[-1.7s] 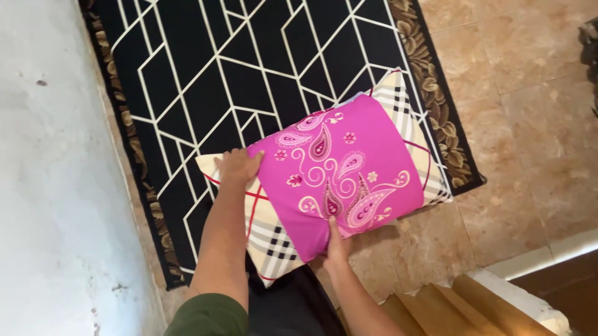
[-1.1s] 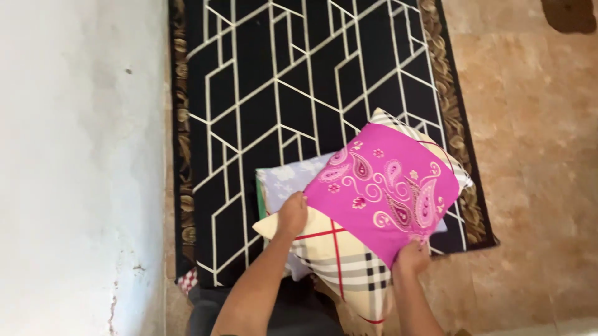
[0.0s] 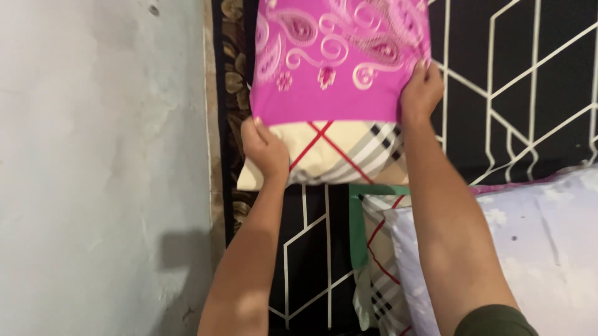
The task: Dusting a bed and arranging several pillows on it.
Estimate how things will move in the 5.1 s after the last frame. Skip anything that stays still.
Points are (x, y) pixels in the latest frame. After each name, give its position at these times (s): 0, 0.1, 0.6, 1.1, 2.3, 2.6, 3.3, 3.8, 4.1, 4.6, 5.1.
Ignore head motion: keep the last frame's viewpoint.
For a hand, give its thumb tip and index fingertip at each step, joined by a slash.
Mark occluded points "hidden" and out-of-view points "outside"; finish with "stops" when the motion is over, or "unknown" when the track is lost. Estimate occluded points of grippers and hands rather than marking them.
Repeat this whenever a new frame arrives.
pink paisley pillow with plaid ends: (338, 61) (332, 60) (298, 52) outside stops
lavender floral pillow: (533, 261) (533, 261) (533, 261) (533, 261) (288, 267) outside outside outside outside outside outside
left hand: (258, 119)/(260, 118) (259, 107)/(259, 103) (270, 115)/(245, 112) (333, 148)/(316, 128) (239, 234)/(208, 214) (257, 316)/(243, 309) outside outside outside outside outside
right hand: (422, 62)/(419, 65) (415, 54)/(407, 49) (355, 73)/(378, 70) (392, 125)/(406, 108) (346, 303)/(373, 293) outside/(378, 335) outside outside outside outside outside

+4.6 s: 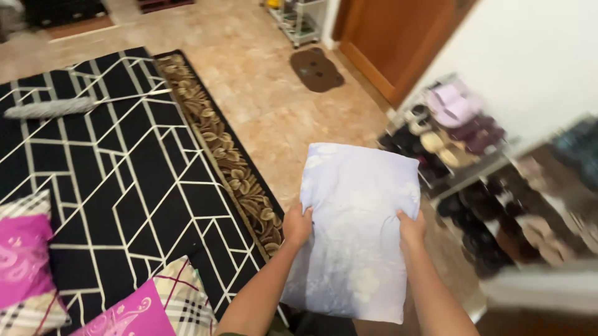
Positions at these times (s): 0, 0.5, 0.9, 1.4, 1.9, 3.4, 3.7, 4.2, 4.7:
lavender floral pillow: (355, 229) (333, 53) outside outside outside outside outside outside outside
left hand: (311, 207)/(304, 207) (291, 55)/(286, 62) outside/(248, 4) outside outside outside outside outside outside
right hand: (397, 212)/(407, 207) (358, 29)/(365, 22) outside outside outside outside outside outside outside

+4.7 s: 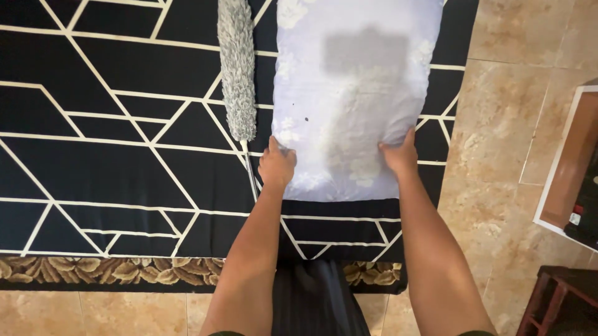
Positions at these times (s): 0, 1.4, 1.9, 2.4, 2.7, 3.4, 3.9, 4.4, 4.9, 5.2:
lavender floral pillow: (350, 93) (334, 160) stops
left hand: (293, 151)/(269, 135) outside/(127, 326) outside outside outside outside outside outside outside outside
right hand: (380, 145)/(415, 127) (324, 256)/(339, 219) outside outside outside outside outside outside outside outside

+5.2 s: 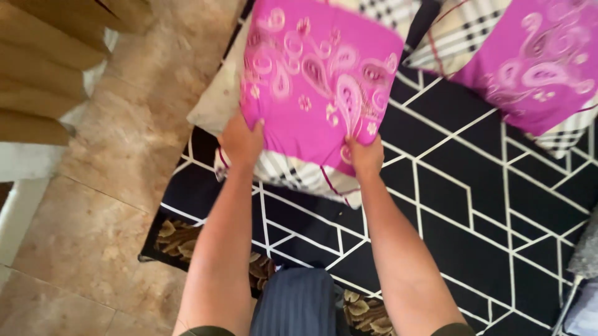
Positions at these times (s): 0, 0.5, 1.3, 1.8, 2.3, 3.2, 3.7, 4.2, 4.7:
pink paisley pillow with plaid ends: (316, 86) (355, 236) outside outside outside outside outside outside outside
left hand: (262, 123)/(246, 118) (294, 255)/(276, 254) outside outside outside outside outside outside outside
right hand: (347, 138)/(365, 133) (419, 261)/(432, 252) outside outside outside outside outside outside outside

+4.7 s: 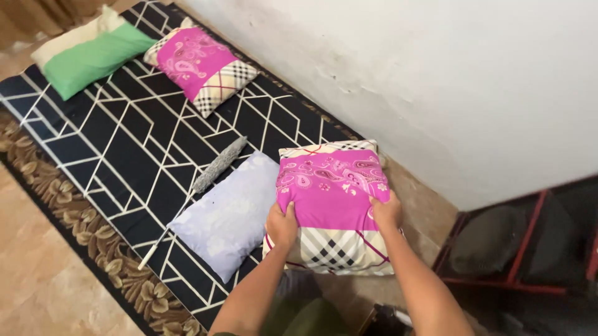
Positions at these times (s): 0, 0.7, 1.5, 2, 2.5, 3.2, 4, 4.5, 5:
pink paisley pillow with plaid ends: (332, 201) (314, 132) (282, 102) (262, 99) stops
left hand: (292, 202)/(286, 204) (290, 144)/(286, 152) (276, 120)/(277, 128) (256, 112)/(254, 117) (262, 117)/(259, 123) (281, 112)/(267, 115) (237, 118)/(223, 128) (174, 192)/(158, 202) (79, 238)/(63, 249)
right hand: (370, 197)/(379, 192) (341, 120)/(347, 113) (304, 92)/(306, 85) (281, 92)/(282, 85) (285, 94)/(289, 84) (302, 103)/(299, 92) (265, 93)/(257, 79) (202, 147)/(195, 132) (126, 172)/(119, 155)

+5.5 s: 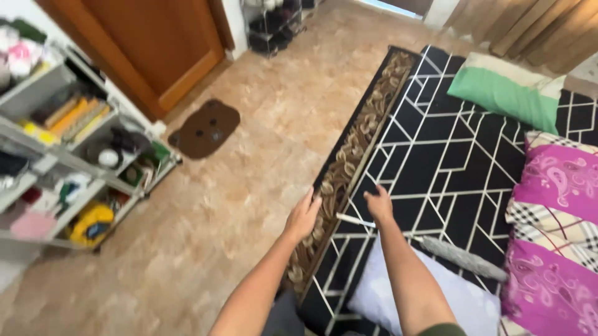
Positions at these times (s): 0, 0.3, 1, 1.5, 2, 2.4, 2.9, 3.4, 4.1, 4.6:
gray fluffy duster with long handle: (435, 246) (435, 246) (435, 246) (435, 246) (420, 244) (417, 227) (382, 124) (431, 155) (454, 133) (427, 58)
left hand: (318, 200)/(310, 188) (301, 152)/(296, 143) (340, 116)/(340, 115) (362, 152)/(365, 151) (366, 183)/(370, 183) (358, 175)/(360, 174) (357, 133)/(359, 132) (377, 98)/(378, 98) (402, 72)/(401, 74) (420, 48)/(420, 50)
right hand: (363, 189)/(375, 180) (344, 168)/(359, 162) (360, 156)/(373, 161) (356, 192)/(365, 200) (353, 217)/(364, 229) (361, 210)/(361, 215) (351, 160)/(360, 161) (388, 153)/(388, 157) (414, 131)/(420, 136) (410, 79)/(414, 81)

